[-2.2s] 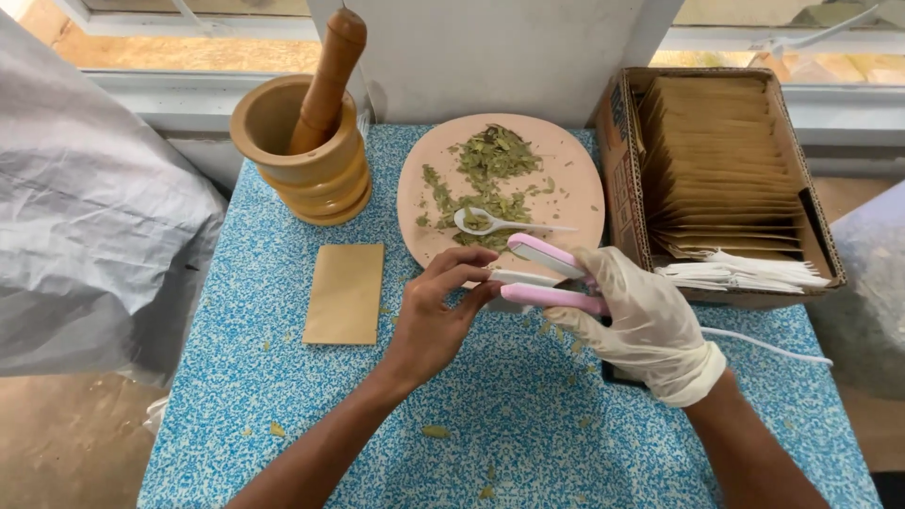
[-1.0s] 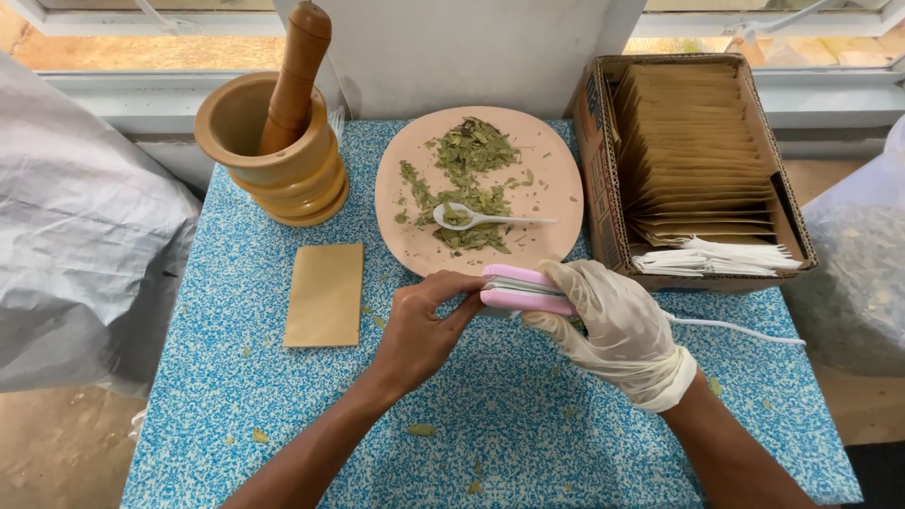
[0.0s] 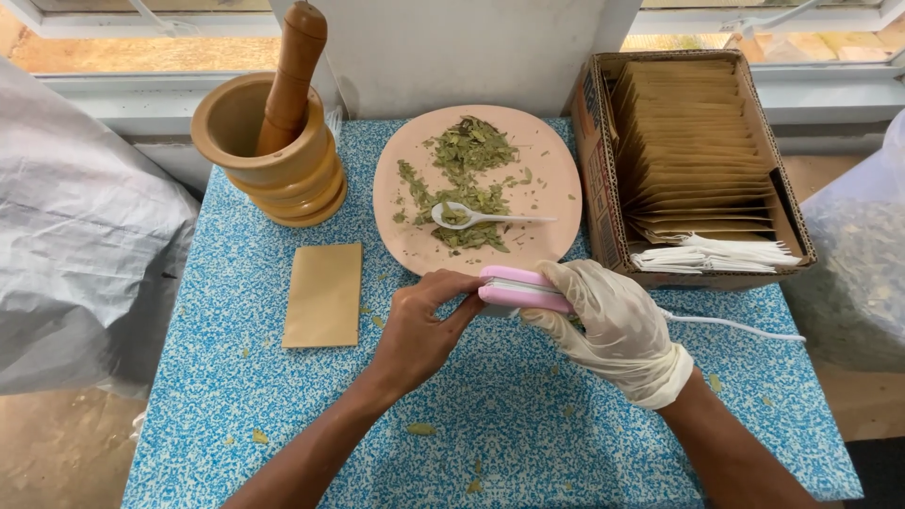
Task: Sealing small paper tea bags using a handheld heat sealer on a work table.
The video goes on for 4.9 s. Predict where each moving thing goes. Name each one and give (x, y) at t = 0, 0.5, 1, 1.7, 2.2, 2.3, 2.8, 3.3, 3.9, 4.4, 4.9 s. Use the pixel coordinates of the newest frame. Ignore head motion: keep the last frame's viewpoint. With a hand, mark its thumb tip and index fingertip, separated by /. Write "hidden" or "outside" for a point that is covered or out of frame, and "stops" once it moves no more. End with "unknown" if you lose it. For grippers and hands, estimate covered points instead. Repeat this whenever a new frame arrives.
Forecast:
small white paper tea bag: (503, 303) (504, 303) (506, 299) (492, 302) (497, 312) stops
left hand: (484, 297)/(491, 280) (484, 296)/(491, 281) (485, 296)/(491, 283) (472, 296)/(478, 288) (478, 309)/(484, 300) (477, 308)/(483, 300) (479, 310)/(486, 299) (481, 310)/(487, 296) stops
right hand: (531, 307)/(541, 266) (529, 307)/(543, 265) (530, 303)/(540, 265) (514, 310)/(521, 269) (522, 316)/(535, 278) stops

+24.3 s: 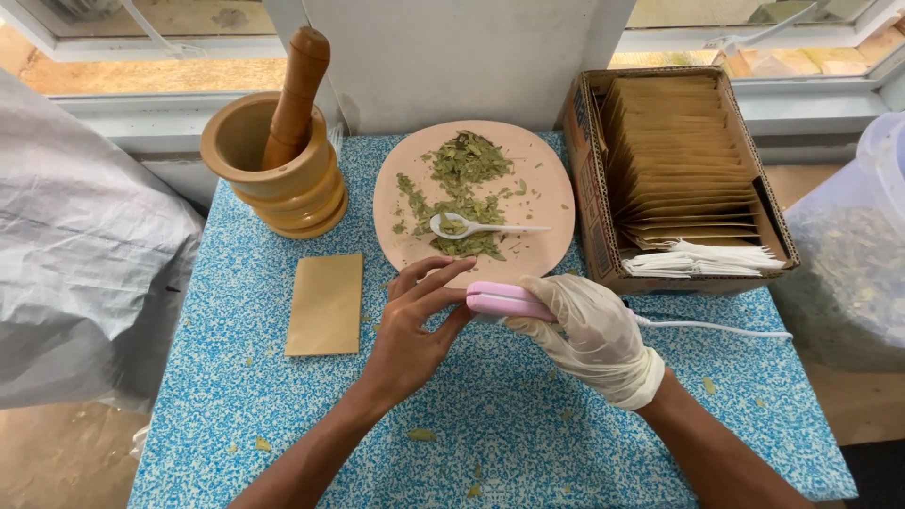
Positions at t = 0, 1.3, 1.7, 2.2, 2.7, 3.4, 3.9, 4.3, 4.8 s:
pink handheld heat sealer: (537, 303) (535, 297) (534, 297) (532, 300) (532, 299) (532, 298) (551, 285) (689, 349) (728, 369)
small white paper tea bag: (489, 315) (490, 319) (490, 319) (491, 319) (491, 319) (491, 319) (487, 302) (489, 300) (481, 291)
left hand: (476, 304)/(483, 295) (480, 309)/(482, 299) (480, 307)/(482, 300) (479, 307)/(483, 297) (480, 306)/(484, 297) (480, 307)/(484, 298) (477, 306)/(477, 290) (476, 308)/(474, 294) (468, 299)/(466, 286)
right hand: (512, 315)/(521, 280) (513, 314)/(523, 277) (514, 316)/(524, 280) (517, 318)/(525, 280) (515, 317)/(524, 280) (514, 316)/(523, 279) (526, 311)/(533, 243) (648, 373)/(673, 298) (693, 373)/(731, 322)

